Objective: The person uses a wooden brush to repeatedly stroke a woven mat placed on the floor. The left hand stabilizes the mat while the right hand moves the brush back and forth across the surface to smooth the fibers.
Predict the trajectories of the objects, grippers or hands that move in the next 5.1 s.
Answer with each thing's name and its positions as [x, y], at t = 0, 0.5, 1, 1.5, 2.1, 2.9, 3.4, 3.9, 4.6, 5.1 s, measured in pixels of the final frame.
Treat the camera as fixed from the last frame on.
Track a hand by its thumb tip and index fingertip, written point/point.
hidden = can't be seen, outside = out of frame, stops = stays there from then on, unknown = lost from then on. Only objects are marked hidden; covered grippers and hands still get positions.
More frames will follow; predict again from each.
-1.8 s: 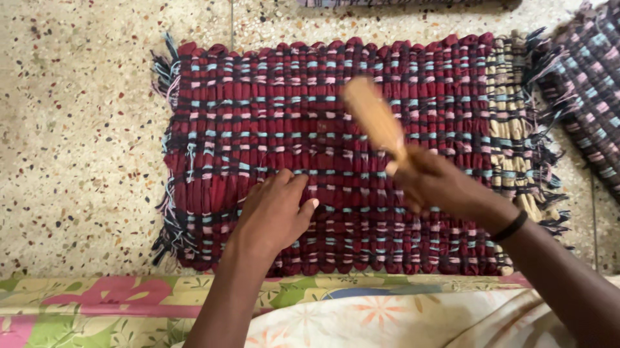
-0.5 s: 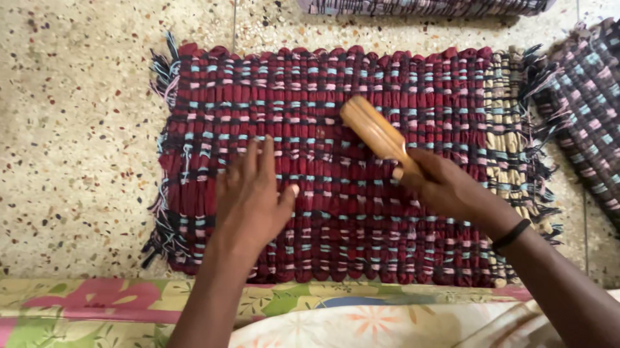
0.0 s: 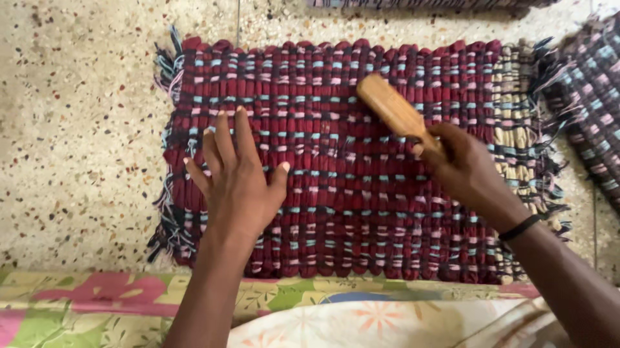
wooden brush: [402, 118] [395, 131] [328, 144] [324, 139] [320, 118] [300, 90] [291, 99] [293, 96] [328, 96] [254, 90]
left hand: [286, 172]/[239, 116] [323, 185]/[293, 143] [338, 175]/[329, 185] [318, 162]/[305, 161] [333, 132]/[311, 149] [312, 97]/[310, 114] [302, 105]/[303, 134] [304, 105]/[303, 132] [336, 105]/[333, 141] [264, 95]/[272, 125]
right hand: [425, 154]/[424, 143] [396, 170]/[398, 168] [380, 193]/[365, 191] [394, 163]/[418, 122] [405, 175]/[417, 140] [397, 180]/[421, 148] [387, 161]/[405, 122] [384, 145]/[405, 109] stops

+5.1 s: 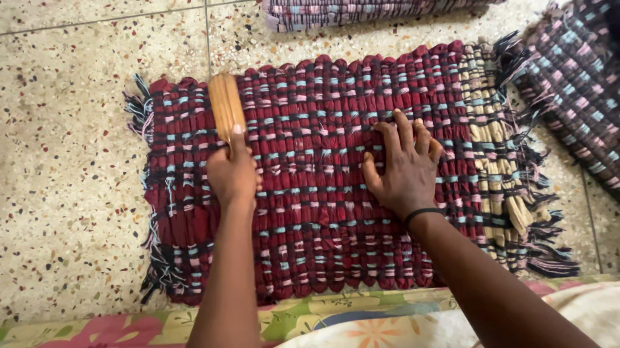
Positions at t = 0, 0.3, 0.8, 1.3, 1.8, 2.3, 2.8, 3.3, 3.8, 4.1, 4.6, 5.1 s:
wooden brush: [231, 123] [241, 126] [193, 129] [164, 123] [169, 138] [123, 142] [136, 146] [155, 154] [192, 144] [182, 148] [210, 146] [194, 144]
left hand: [240, 126]/[254, 153] [256, 132]/[249, 167] [210, 123]/[208, 159] [177, 123]/[181, 168] [190, 151]/[174, 181] [143, 162]/[133, 182] [145, 167]/[126, 179] [169, 168]/[153, 182] [207, 156]/[196, 165] [205, 165]/[198, 177] [229, 158]/[225, 169] [209, 162]/[207, 172]

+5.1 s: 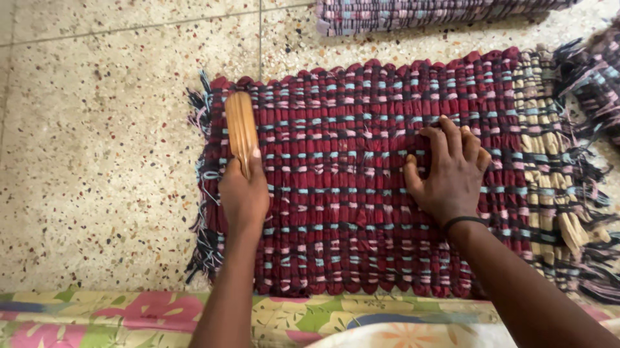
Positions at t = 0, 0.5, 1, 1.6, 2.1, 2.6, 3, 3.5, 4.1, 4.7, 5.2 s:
wooden brush: [243, 141] [235, 146] [269, 145] [257, 150] [298, 144] [314, 148] [321, 147] [351, 153] [371, 161] [370, 169] [426, 205]
left hand: [256, 158]/[252, 167] [252, 159]/[249, 169] [290, 157]/[288, 170] [265, 163]/[277, 170] [300, 160]/[312, 177] [315, 165]/[327, 180] [327, 162]/[336, 178] [349, 165]/[357, 191] [361, 177]/[348, 176] [266, 152]/[284, 149] [248, 150]/[262, 147]
right hand: [410, 162]/[427, 131] [409, 163]/[425, 133] [407, 162]/[423, 132] [407, 161]/[424, 131] [406, 162]/[422, 131] [406, 163]/[422, 132] [405, 163]/[421, 132] [404, 162]/[420, 132] [403, 161]/[421, 131] [360, 203]/[383, 180] [447, 231]/[437, 182]

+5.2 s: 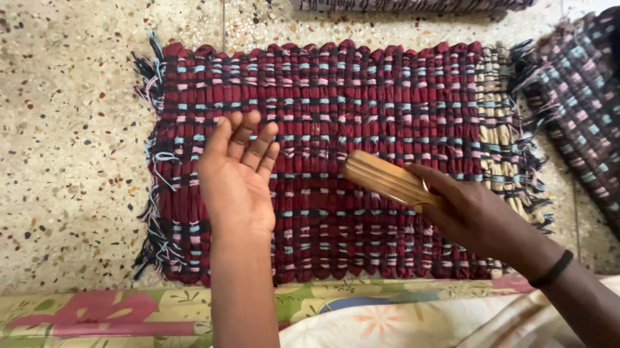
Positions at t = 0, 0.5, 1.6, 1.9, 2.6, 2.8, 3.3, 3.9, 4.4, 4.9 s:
wooden brush: [398, 185] [373, 150] [393, 136] [386, 142] [404, 128] [393, 149] [429, 146] [362, 166] [372, 146] [382, 129]
left hand: [221, 123]/[237, 120] [235, 128]/[252, 124] [297, 164]/[274, 144] [308, 162]/[272, 145] [307, 161]/[271, 144] [306, 157]/[270, 140] stops
right hand: [417, 208]/[408, 163] [393, 169]/[382, 134] [401, 162]/[407, 120] [402, 171]/[399, 132] [413, 159]/[417, 111] [411, 177]/[399, 141] [442, 180]/[451, 155] [373, 198]/[388, 196] [375, 178]/[380, 188] [389, 144]/[384, 169]

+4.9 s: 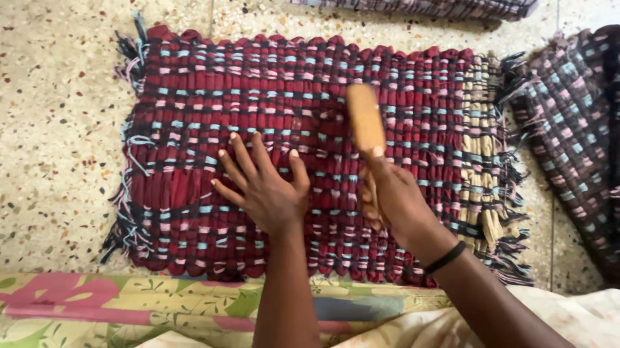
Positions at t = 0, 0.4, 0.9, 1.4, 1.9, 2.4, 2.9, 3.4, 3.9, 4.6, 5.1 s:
wooden brush: [369, 138] [374, 148] [347, 150] [341, 144] [352, 147] [358, 150] [340, 155] [339, 148] [357, 154] [434, 158] [359, 178]
left hand: [292, 156]/[253, 138] [295, 157]/[256, 139] [291, 156]/[252, 138] [282, 155]/[252, 137] [282, 157]/[254, 137] [280, 156]/[251, 137] [279, 158]/[251, 136] [281, 156]/[252, 137] [281, 156]/[253, 138] [287, 163]/[254, 137] [286, 183]/[250, 153]
right hand: [374, 154]/[368, 180] [374, 169]/[360, 184] [360, 171]/[356, 195] [356, 167]/[348, 191] [366, 167]/[367, 192] [375, 165]/[382, 193] [349, 172]/[349, 191] [347, 170]/[359, 181] [374, 175]/[380, 200] [444, 171]/[434, 192] [382, 189]/[384, 213]

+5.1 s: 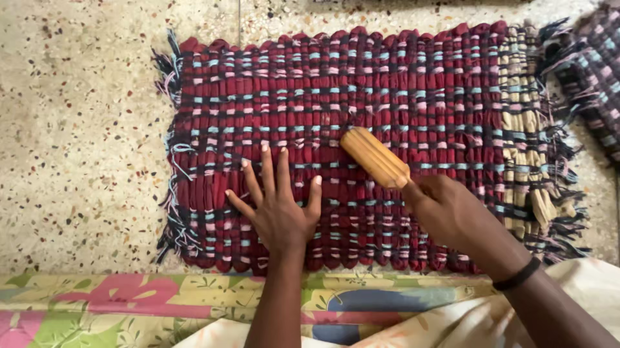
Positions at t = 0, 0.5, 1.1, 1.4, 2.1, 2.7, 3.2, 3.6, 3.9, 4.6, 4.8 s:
wooden brush: [387, 168] [374, 175] [342, 193] [365, 157] [360, 210] [350, 197] [359, 191] [348, 175] [342, 197] [393, 133] [372, 149]
left hand: [315, 177]/[280, 150] [308, 178]/[280, 150] [303, 181]/[280, 149] [293, 174]/[278, 150] [284, 177]/[277, 150] [285, 180]/[278, 152] [289, 177]/[283, 152] [257, 142]/[251, 138] [186, 132]/[206, 117] [210, 123]/[227, 108] [211, 123]/[226, 110]
right hand: [409, 178]/[413, 202] [400, 184]/[399, 202] [367, 221]/[357, 212] [380, 192]/[379, 194] [380, 211]/[389, 237] [371, 205]/[389, 225] [381, 207]/[389, 196] [374, 197]/[367, 176] [364, 214]/[352, 180] [406, 162]/[411, 125] [394, 178]/[396, 142]

